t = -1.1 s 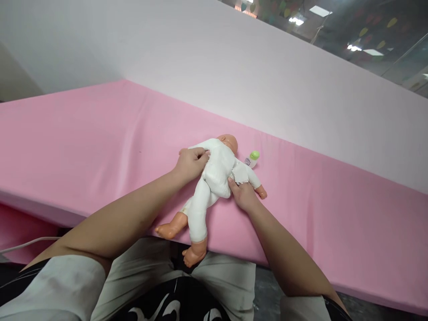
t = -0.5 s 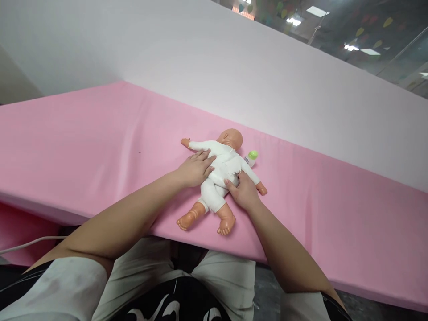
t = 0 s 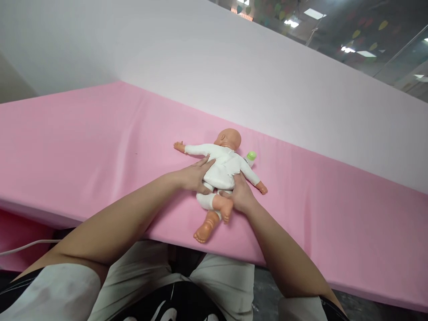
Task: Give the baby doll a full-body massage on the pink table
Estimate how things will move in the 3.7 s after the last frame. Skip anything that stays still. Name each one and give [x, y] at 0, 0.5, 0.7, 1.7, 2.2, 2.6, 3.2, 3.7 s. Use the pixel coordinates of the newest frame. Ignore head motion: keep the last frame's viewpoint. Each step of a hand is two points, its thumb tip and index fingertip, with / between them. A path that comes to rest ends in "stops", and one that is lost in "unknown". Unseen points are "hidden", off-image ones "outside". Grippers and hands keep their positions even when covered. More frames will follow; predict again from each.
baby doll in white outfit: [221, 172] [221, 172] [221, 172] [220, 173] [219, 176] [219, 176] [219, 179] [219, 180]
left hand: [211, 195]/[214, 157] [205, 194]/[213, 158] [215, 188]/[216, 160] [219, 191]/[219, 187] [218, 183]/[219, 182] [219, 183]/[215, 186] [218, 186]/[220, 184] [219, 181]/[222, 175]
right hand: [221, 191]/[228, 170] [230, 192]/[228, 172] [225, 190]/[226, 172] [223, 191]/[221, 184] [224, 188]/[221, 182] [223, 189]/[219, 185] [222, 189]/[219, 183] [223, 184]/[221, 175]

